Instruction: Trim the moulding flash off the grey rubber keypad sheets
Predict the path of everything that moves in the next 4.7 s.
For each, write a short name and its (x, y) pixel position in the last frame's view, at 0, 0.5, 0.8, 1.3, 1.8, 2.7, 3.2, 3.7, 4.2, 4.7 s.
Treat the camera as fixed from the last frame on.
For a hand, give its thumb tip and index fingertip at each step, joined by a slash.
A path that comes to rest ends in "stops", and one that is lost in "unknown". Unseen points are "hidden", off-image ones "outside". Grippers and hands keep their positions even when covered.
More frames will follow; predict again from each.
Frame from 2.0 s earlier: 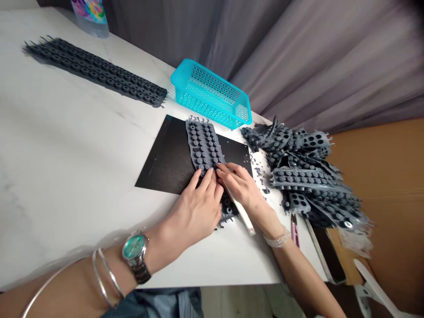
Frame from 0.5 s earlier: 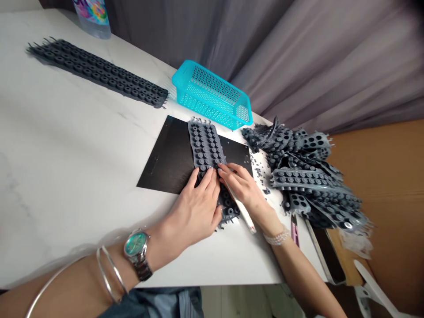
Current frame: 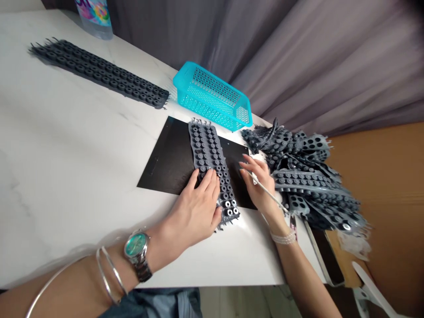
white craft knife: (268, 193) (247, 197) (246, 200) (243, 197) (249, 194) (244, 197) (276, 174) (279, 180) (247, 203) (244, 207)
right hand: (243, 170)/(239, 164) (227, 176)/(222, 168) (226, 178)/(220, 170) (226, 178)/(218, 169) (227, 175)/(222, 167) (226, 176)/(221, 168) (253, 159)/(247, 153) (270, 162)/(247, 156) (229, 184)/(222, 173) (228, 187)/(219, 176)

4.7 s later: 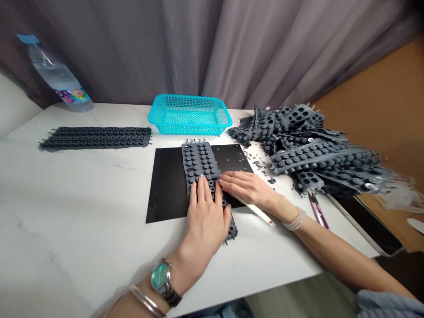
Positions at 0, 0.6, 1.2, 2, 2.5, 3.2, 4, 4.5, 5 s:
white craft knife: (250, 206) (249, 200) (256, 199) (250, 202) (251, 204) (255, 181) (247, 207) (248, 206) (244, 205)
right hand: (229, 192)/(217, 185) (225, 187)/(216, 184) (227, 187)/(220, 183) (226, 190)/(218, 184) (226, 191)/(218, 185) (237, 169)/(230, 164) (223, 195)/(213, 187) (223, 194)/(213, 188) (221, 191)/(213, 187)

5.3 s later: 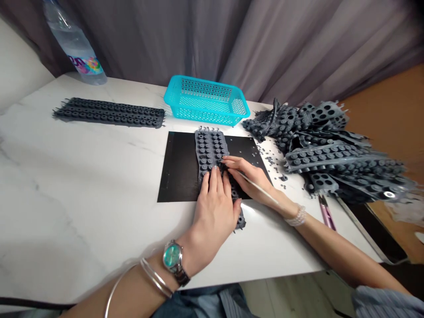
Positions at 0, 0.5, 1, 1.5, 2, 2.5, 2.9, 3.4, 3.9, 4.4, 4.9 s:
white craft knife: (255, 185) (279, 180) (268, 196) (263, 201) (256, 199) (267, 182) (286, 173) (256, 197) (256, 197) (256, 194) (256, 192)
left hand: (239, 197)/(226, 172) (239, 195)/(229, 169) (230, 198)/(228, 181) (236, 196)/(227, 171) (236, 196)/(225, 172) (236, 196)/(226, 172) (235, 196)/(226, 169) (236, 198)/(223, 174) stops
right hand: (234, 170)/(227, 167) (259, 163)/(246, 158) (241, 179)/(231, 169) (239, 185)/(227, 175) (236, 182)/(224, 174) (242, 167)/(233, 161) (264, 154)/(252, 146) (234, 184)/(222, 175) (233, 184)/(220, 175) (232, 180)/(222, 174) (230, 179)/(221, 174)

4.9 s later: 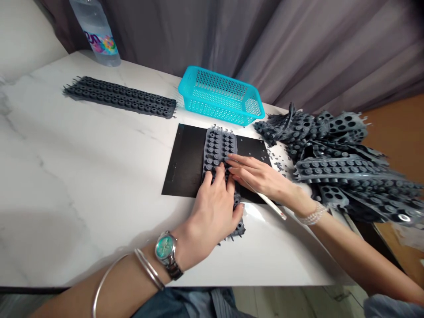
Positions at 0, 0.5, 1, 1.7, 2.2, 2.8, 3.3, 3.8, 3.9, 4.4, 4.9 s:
grey rubber keypad sheet: (220, 178) (220, 177) (222, 180) (222, 180) (200, 169) (203, 178) (188, 171) stops
white craft knife: (263, 196) (299, 169) (311, 175) (317, 176) (305, 168) (298, 170) (295, 175) (261, 214) (253, 211) (247, 213) (242, 212)
left hand: (242, 201)/(230, 176) (242, 201)/(232, 170) (222, 156)/(219, 143) (215, 232)/(222, 222) (122, 229)/(150, 215) (168, 197)/(165, 194) (164, 146)/(169, 133) (206, 166)/(209, 156) (206, 170)/(209, 159) (209, 171)/(208, 163) (209, 172)/(208, 162)
right hand: (237, 179)/(228, 174) (267, 154)/(258, 149) (298, 152)/(287, 157) (313, 149)/(306, 137) (295, 147)/(283, 138) (277, 152)/(267, 144) (269, 152)/(264, 146) (233, 184)/(226, 181) (228, 183)/(222, 180) (223, 185)/(217, 182) (223, 185)/(214, 182)

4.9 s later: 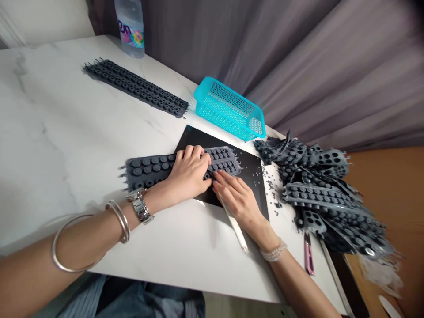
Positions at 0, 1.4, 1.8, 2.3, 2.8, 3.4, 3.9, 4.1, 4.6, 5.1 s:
white craft knife: (232, 219) (239, 220) (236, 218) (242, 220) (236, 217) (282, 191) (240, 206) (238, 206) (242, 192) (246, 205)
right hand: (218, 190)/(211, 186) (218, 191)/(210, 182) (218, 189)/(209, 180) (221, 191)/(213, 184) (219, 188)/(210, 180) (254, 171)/(252, 170) (217, 182)/(210, 175) (218, 183)/(209, 173) (220, 173)/(213, 168) (224, 181)/(219, 176)

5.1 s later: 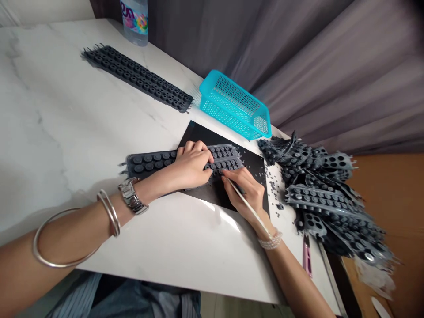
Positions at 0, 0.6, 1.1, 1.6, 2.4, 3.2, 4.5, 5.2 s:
white craft knife: (248, 205) (245, 204) (240, 212) (230, 207) (243, 206) (230, 205) (271, 183) (253, 208)
left hand: (209, 168)/(211, 164) (209, 167)/(210, 164) (206, 165)/(210, 165) (207, 166)/(209, 164) (208, 166)/(210, 165) (207, 166)/(210, 164) (209, 167)/(210, 165) (217, 204)/(222, 195)
right hand: (226, 179)/(221, 174) (226, 181)/(221, 169) (222, 183)/(215, 177) (218, 180)/(212, 175) (220, 181)/(214, 176) (219, 180)/(208, 172) (247, 164)/(243, 160) (233, 186)/(228, 181)

